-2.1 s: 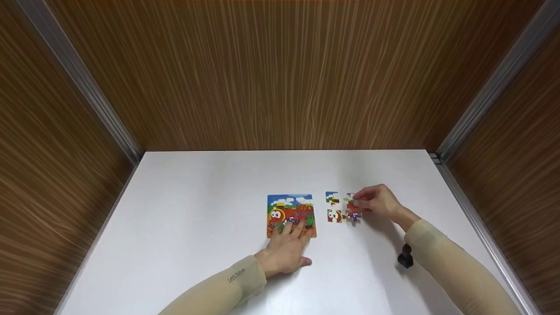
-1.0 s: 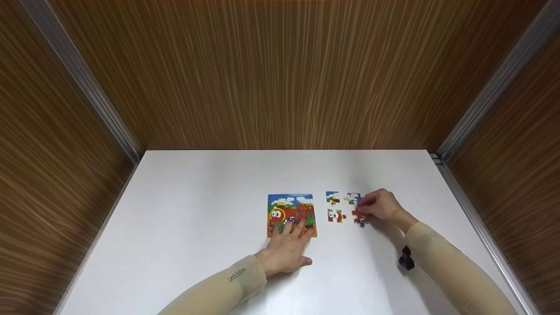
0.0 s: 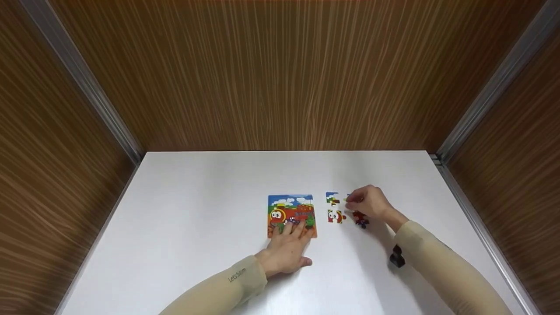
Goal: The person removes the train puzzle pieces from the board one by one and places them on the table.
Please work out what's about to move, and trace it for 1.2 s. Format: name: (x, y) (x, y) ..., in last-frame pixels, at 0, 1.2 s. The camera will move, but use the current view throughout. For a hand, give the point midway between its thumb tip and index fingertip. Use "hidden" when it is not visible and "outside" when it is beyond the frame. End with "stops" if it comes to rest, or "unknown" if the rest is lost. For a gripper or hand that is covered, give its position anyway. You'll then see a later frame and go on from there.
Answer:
right hand: (351, 201) (311, 210)

